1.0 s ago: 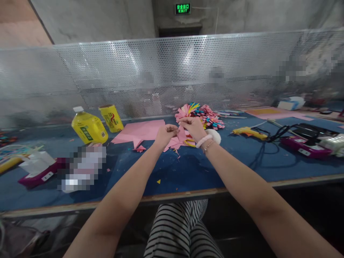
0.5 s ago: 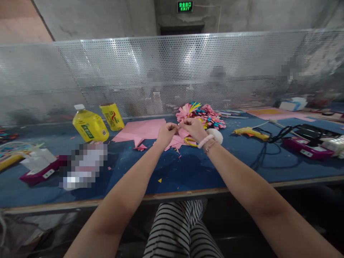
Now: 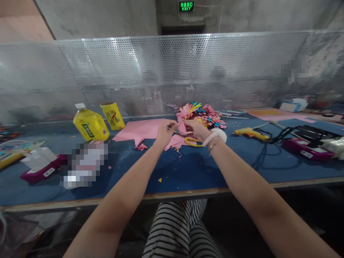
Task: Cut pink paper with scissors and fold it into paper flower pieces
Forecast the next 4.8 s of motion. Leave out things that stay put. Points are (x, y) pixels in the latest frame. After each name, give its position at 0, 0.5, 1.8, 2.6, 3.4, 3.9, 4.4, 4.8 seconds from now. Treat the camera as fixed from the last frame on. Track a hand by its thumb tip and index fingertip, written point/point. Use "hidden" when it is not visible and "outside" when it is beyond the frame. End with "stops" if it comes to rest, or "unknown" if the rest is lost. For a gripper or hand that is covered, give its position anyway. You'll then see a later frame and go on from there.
right hand: (184, 121)/(182, 126) (183, 128)/(180, 127) (184, 126)/(178, 123) (180, 127)/(176, 125) (179, 126)/(178, 121) (179, 124)/(178, 121) (180, 123)/(179, 123) (180, 125)/(180, 126)

